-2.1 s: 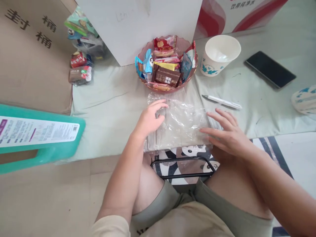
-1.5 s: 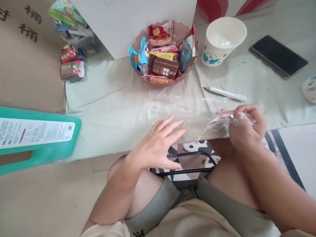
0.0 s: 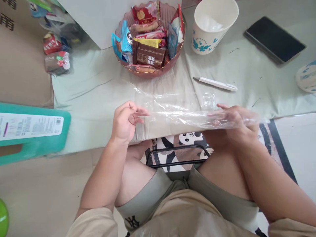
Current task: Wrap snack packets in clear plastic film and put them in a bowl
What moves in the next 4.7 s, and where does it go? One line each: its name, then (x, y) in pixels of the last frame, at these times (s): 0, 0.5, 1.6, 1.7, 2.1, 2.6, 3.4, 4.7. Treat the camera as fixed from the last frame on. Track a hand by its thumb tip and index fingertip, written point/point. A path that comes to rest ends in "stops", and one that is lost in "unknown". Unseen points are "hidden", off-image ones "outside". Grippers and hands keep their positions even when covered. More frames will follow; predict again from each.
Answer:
clear plastic film: (193, 117) (187, 117) (185, 119) (184, 119) (165, 127) (160, 106) (162, 98) (168, 108)
left hand: (137, 109)/(134, 114) (145, 110)/(141, 107) (155, 116)/(154, 106) (155, 117)/(154, 112) (151, 121)/(149, 112) (135, 111)/(138, 97) (164, 109)/(167, 105) (155, 103)/(154, 102)
right hand: (227, 112)/(218, 126) (221, 113)/(212, 126) (216, 109)/(222, 87) (216, 109)/(220, 87) (184, 119)/(175, 101) (173, 116)/(176, 113) (174, 111)/(172, 99) (179, 97)/(184, 73)

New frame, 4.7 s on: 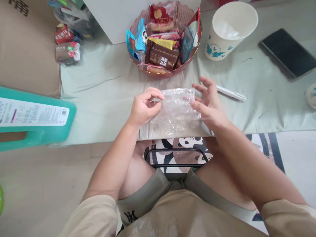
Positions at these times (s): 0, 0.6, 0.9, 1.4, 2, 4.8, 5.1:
clear plastic film: (176, 111) (178, 107) (178, 106) (177, 111) (173, 118) hidden hidden
left hand: (164, 104)/(163, 103) (172, 105)/(171, 104) (170, 102)/(169, 102) (163, 105)/(162, 107) (170, 106)/(171, 92) unknown
right hand: (188, 101)/(195, 78) (187, 98)/(185, 91) (182, 109)/(183, 109) (192, 104)/(189, 115) (178, 122)/(182, 123) (83, 82)/(73, 81) (69, 68)/(63, 59)

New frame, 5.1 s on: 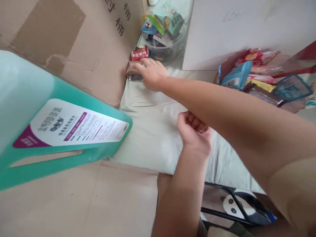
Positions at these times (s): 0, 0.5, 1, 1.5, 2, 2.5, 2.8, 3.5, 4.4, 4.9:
clear plastic film: (135, 70) (144, 84) (290, 155) (269, 135) (262, 135) (240, 129) (243, 136) (256, 152) (255, 149) (256, 160)
bundle of brown snack packets: (135, 70) (144, 84) (291, 155) (271, 136) (264, 136) (244, 130) (248, 137) (272, 157) stops
white pen-shaped craft knife: outside outside outside (311, 139) (296, 144) (296, 149) (307, 137) (315, 140) stops
left hand: (189, 114)/(184, 126) (212, 122)/(204, 132) (301, 138)/(281, 134) (281, 142)/(275, 130) (267, 145)/(269, 126) (244, 136)/(241, 121) (243, 139)/(242, 132) (250, 139)/(243, 134) (234, 135)/(231, 135) (236, 161)/(234, 167)
right hand: (141, 81)/(137, 72) (157, 85)/(145, 80) outside/(303, 143) outside/(311, 136) (311, 153)/(287, 147) (310, 157)/(292, 153) (315, 143)/(308, 137) (292, 159)/(276, 150) (315, 164)/(302, 160) (301, 210)/(277, 201)

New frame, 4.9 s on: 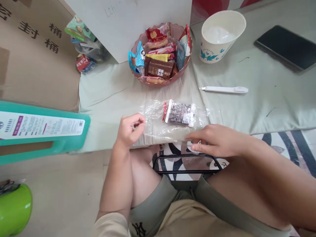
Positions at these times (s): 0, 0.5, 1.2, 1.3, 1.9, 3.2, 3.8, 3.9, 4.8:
clear plastic film: (173, 120) (171, 121) (170, 127) (171, 127) (174, 123) (180, 119) (182, 118) (183, 118) (177, 120)
bundle of brown snack packets: (179, 113) (179, 113) (175, 115) (176, 115) (187, 102) (162, 44) (164, 51) (163, 54) (164, 54)
left hand: (144, 125)/(144, 130) (149, 116)/(149, 108) (154, 103)/(156, 101) (165, 105)/(169, 104) (159, 102)/(167, 104) (161, 103)/(170, 106) (163, 103)/(170, 106) (162, 102)/(170, 106) (168, 150)/(176, 141)
right hand: (190, 145)/(189, 146) (196, 114)/(194, 93) (177, 124)/(169, 104) (177, 125)/(169, 104) (186, 114)/(184, 88) (171, 40)/(172, 38) (169, 53)/(174, 40) (170, 50)/(172, 41) (197, 116)/(187, 110)

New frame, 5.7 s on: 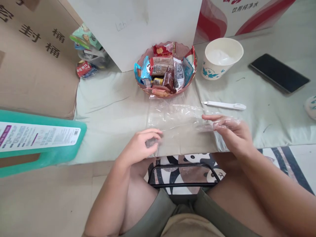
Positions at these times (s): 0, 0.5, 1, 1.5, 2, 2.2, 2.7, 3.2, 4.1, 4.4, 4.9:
clear plastic film: (185, 124) (180, 123) (178, 125) (179, 124) (178, 126) (175, 138) (178, 123) (175, 119) (188, 131) (187, 125) (182, 122)
left hand: (155, 144)/(161, 143) (150, 123)/(151, 128) (151, 120)/(151, 125) (148, 120)/(144, 115) (153, 120)/(147, 108) (159, 128)/(157, 121) (136, 114)/(164, 114) (173, 135)/(177, 125) (176, 128)/(172, 122) (174, 133)/(174, 123) (180, 129)/(179, 126)
right hand: (212, 125)/(212, 133) (216, 118)/(209, 130) (213, 120)/(209, 123) (215, 119)/(216, 107) (204, 122)/(202, 114) (181, 131)/(174, 108) (185, 120)/(188, 123) (185, 132)/(183, 129) (203, 120)/(199, 128) (202, 115)/(204, 97) (191, 125)/(187, 123)

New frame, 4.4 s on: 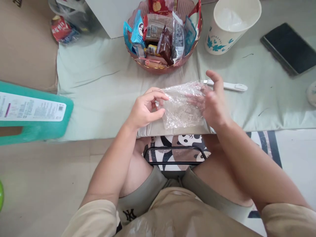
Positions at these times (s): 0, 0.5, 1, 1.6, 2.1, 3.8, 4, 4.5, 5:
clear plastic film: (182, 105) (176, 102) (179, 109) (184, 96) (182, 104) (238, 18) (230, 23) (230, 23) hidden
left hand: (167, 111)/(167, 101) (173, 107)/(172, 104) (157, 96)/(158, 107) (165, 101)/(160, 93) (175, 98)/(177, 107) outside (212, 15)/(222, 14) (119, 77)/(114, 80) (96, 78)/(93, 81)
right hand: (198, 93)/(203, 73) (185, 103)/(181, 103) (198, 95)/(192, 103) (188, 102)/(195, 103) (183, 105)/(188, 95) (248, 50)/(247, 61) (236, 57)/(236, 68) (144, 87)/(145, 90) (49, 4)/outside

